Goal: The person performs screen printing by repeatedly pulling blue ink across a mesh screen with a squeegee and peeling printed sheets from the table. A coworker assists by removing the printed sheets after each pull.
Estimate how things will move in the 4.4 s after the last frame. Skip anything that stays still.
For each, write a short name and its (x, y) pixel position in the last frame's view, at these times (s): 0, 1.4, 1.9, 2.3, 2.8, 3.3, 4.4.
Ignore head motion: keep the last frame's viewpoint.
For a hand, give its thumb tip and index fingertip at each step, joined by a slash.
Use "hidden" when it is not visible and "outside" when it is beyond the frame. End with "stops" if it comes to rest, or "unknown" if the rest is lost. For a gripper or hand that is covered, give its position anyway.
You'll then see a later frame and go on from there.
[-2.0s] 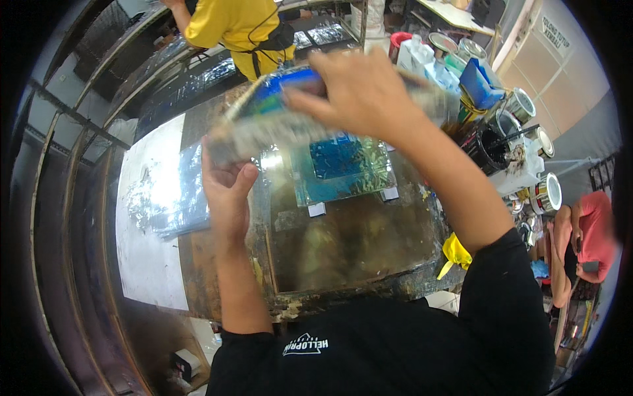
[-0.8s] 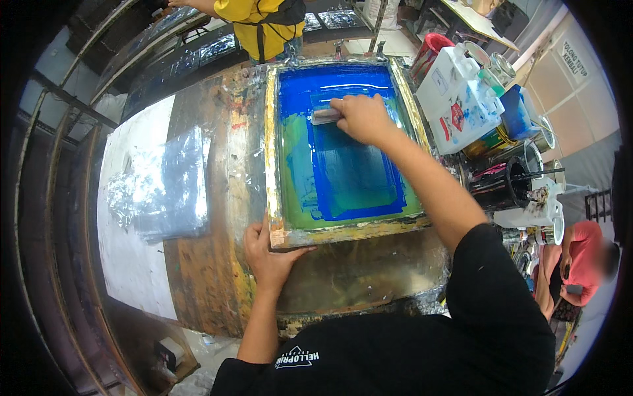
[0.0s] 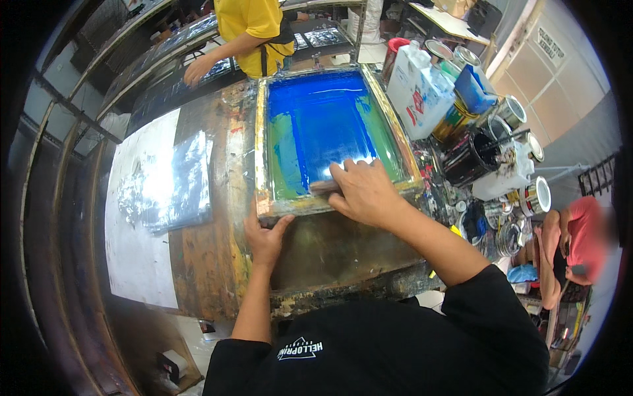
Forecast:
wooden screen printing frame: (329, 139) (299, 77) (300, 78) (308, 67) (321, 66) (316, 68) (327, 145)
wooden squeegee: (338, 184) (321, 48) (321, 45) (313, 34) (302, 27) (308, 30) (325, 141)
clear plastic sheet: hidden hidden (174, 188) (229, 190) (333, 151) (334, 153) hidden
left hand: (290, 212)/(256, 190) (188, 199)/(172, 185) (189, 201)/(187, 199) (276, 203)/(257, 184) (381, 218)/(374, 172) (367, 200)/(341, 157) (300, 233)/(270, 213)
right hand: (334, 193)/(341, 175) (291, 48)/(332, 46) (295, 51)/(332, 51) (281, 39)/(319, 36) (283, 33)/(289, 17) (280, 38)/(291, 27) (329, 152)/(323, 137)

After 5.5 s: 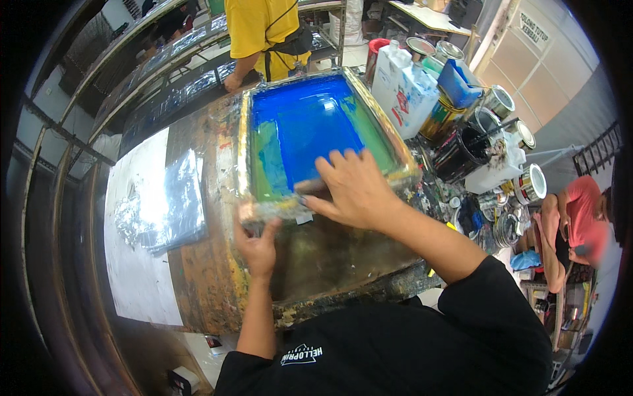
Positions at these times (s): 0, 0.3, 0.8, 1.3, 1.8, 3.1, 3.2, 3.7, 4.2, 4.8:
wooden screen printing frame: (316, 144) (308, 106) (285, 77) (279, 96) (280, 96) (294, 83) (299, 105) (316, 151) stops
wooden squeegee: (322, 183) (297, 76) (287, 38) (300, 61) (301, 57) (286, 44) (290, 72) (334, 198) (318, 166) (300, 109)
clear plastic sheet: hidden (329, 163) (288, 152) (192, 160) (192, 160) hidden hidden hidden hidden hidden
clear plastic sheet: hidden hidden hidden hidden (176, 208) (322, 161) stops
left hand: (277, 214)/(242, 195) (282, 186)/(253, 174) (238, 176)/(232, 171) (187, 215)/(165, 205) (175, 210)/(174, 208) (333, 187)/(303, 167) (259, 171)/(239, 161) (296, 235)/(261, 214) (294, 242)/(265, 223) (294, 239)/(251, 214)
right hand: (312, 198)/(327, 170) (264, 92)/(300, 66) (256, 50)/(290, 53) (273, 71)/(309, 61) (274, 65)/(312, 59) (253, 56)/(269, 11) (271, 87)/(296, 57) (345, 205)/(334, 192) (325, 170)/(317, 162) (306, 115)/(299, 106)

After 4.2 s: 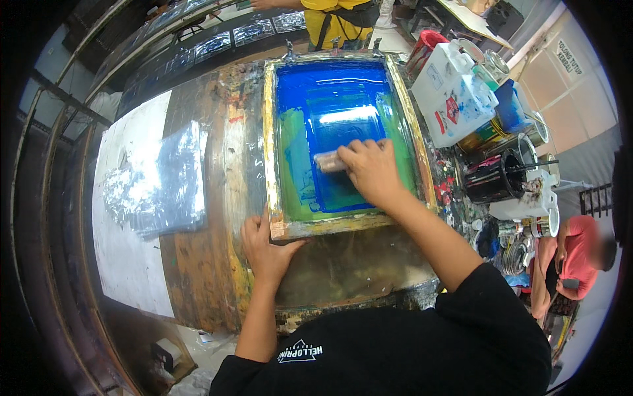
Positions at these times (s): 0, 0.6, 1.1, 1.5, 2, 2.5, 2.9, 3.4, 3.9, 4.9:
wooden screen printing frame: (341, 142) (343, 139) (348, 141) (352, 94) (349, 52) (340, 75) (337, 69) (365, 67) (362, 57) (344, 144)
wooden squeegee: (343, 159) (330, 90) (353, 187) (358, 48) (357, 3) (368, 35) (374, 26) (355, 17) (342, 5) (355, 203)
clear plastic sheet: (357, 161) (357, 161) (357, 161) (357, 161) (312, 150) (132, 204) (132, 204) hidden hidden hidden
clear plastic sheet: hidden hidden hidden hidden hidden hidden (178, 179) (307, 151) (344, 155) hidden
left hand: (304, 240)/(274, 216) (306, 239)/(260, 205) (300, 221)/(260, 193) (298, 184)/(263, 160) (227, 167)/(225, 160) (183, 201)/(168, 187) (177, 199)/(175, 192) (357, 223)/(339, 171) (399, 236)/(380, 183) (304, 234)/(276, 213)
right hand: (351, 165)/(344, 155) (335, 97)/(329, 86) (355, 202)/(361, 182) (317, 59)/(362, 42) outside/(380, 23) (329, 30)/(377, 33) (334, 27)/(380, 31) (327, 27)/(370, 18) (318, 1)/outside (359, 214)/(355, 199)

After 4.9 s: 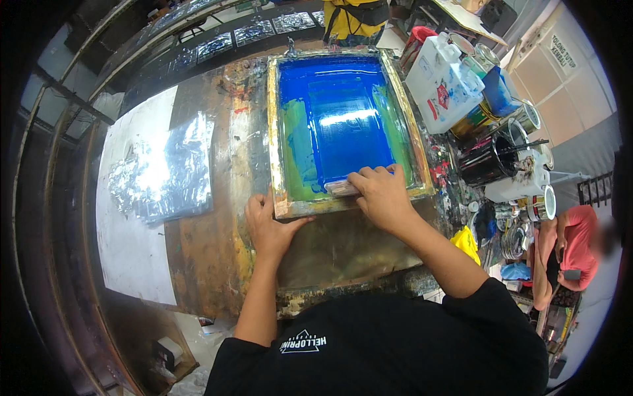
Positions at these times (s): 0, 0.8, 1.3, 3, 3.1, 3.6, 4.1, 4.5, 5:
wooden screen printing frame: (343, 132) (341, 128) (345, 127) (346, 64) (343, 64) (329, 58) (338, 63) (351, 58) (364, 43)
wooden squeegee: (354, 186) (329, 82) (352, 169) (354, 27) (355, 26) (365, 22) (366, 24) (353, 20) outside
clear plastic sheet: hidden hidden hidden (281, 163) (268, 162) (174, 122) (174, 122) hidden hidden
clear plastic sheet: hidden hidden hidden hidden hidden hidden (180, 172) (244, 169) (348, 142)
left hand: (306, 218)/(279, 198) (310, 225)/(263, 187) (304, 211)/(262, 180) (206, 150)/(194, 124) (192, 153)/(181, 126) (178, 186)/(159, 171) (196, 195)/(192, 190) (298, 199)/(282, 174) (389, 216)/(383, 173)
right hand: (358, 196)/(354, 182) (332, 88)/(328, 78) (356, 176)/(358, 158) (327, 24)/(364, 25) (327, 26)/(362, 25) (335, 14)/(373, 15) (330, 25)/(364, 23) (323, 23)/(361, 22) outside/(364, 10)

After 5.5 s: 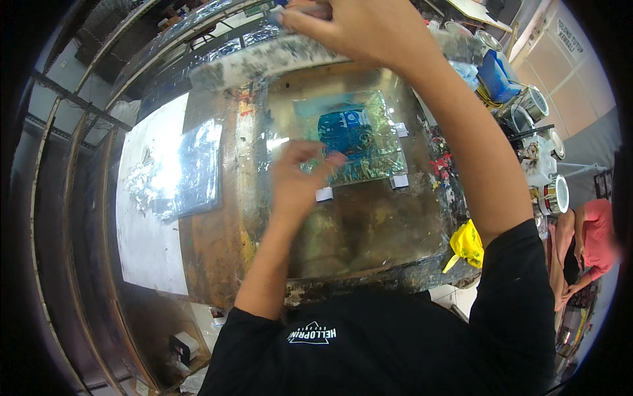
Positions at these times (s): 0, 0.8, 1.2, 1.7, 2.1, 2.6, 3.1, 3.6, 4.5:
wooden screen printing frame: (326, 49) (343, 127) (342, 126) (342, 124) (343, 120) (332, 59) (323, 38) (303, 49) (332, 33)
wooden squeegee: (318, 12) (349, 166) (332, 98) (334, 95) (351, 163) (325, 22) outside (338, 6) outside
clear plastic sheet: (348, 139) hidden hidden hidden hidden (348, 138) (299, 128) (222, 132) hidden
left hand: (342, 166)/(313, 129) (314, 216)/(279, 185) (312, 219)/(277, 192) (311, 213)/(268, 183) (296, 191)/(261, 167) (314, 186)/(296, 176) (238, 138)/(238, 134) (194, 185)/(177, 174) (231, 172)/(226, 171)
right hand: (289, 21)/(343, 30) (355, 176)/(349, 160) (337, 107)/(333, 95) (336, 105)/(333, 93) (342, 173)/(357, 150) (296, 32)/(312, 16) (287, 13)/(337, 11) (305, 10)/(341, 5) (277, 4)/(330, 2)

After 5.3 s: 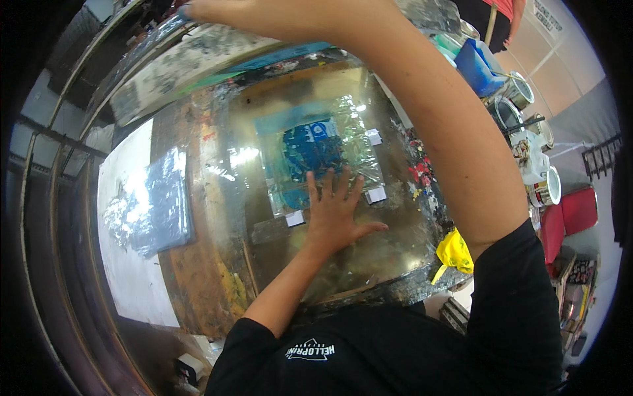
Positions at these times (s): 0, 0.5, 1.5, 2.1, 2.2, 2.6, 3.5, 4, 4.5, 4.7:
wooden screen printing frame: (267, 45) (285, 90) (310, 138) (303, 132) (306, 131) (295, 131) (266, 37) (270, 36) (276, 26) (272, 37)
wooden squeegee: (265, 27) (273, 44) (309, 143) (299, 99) (306, 116) (309, 168) outside outside outside outside
clear plastic sheet: (318, 153) (310, 165) hidden hidden hidden hidden (280, 152) (178, 174) (178, 174) hidden
left hand: (383, 228)/(359, 177) (278, 179)/(251, 153) (294, 241)/(248, 209) (290, 236)/(239, 209) (288, 234)/(239, 208) (253, 204)/(216, 180) (224, 185)/(222, 181) (157, 216)/(141, 211) (201, 228)/(181, 220) (199, 227)/(190, 217)
right hand: (197, 5)/outside (239, 72)/(285, 45) (318, 153)/(306, 137) (304, 108)/(300, 96) (310, 126)/(306, 112) (292, 178)/(318, 144) (209, 16)/outside (223, 5)/outside outside outside

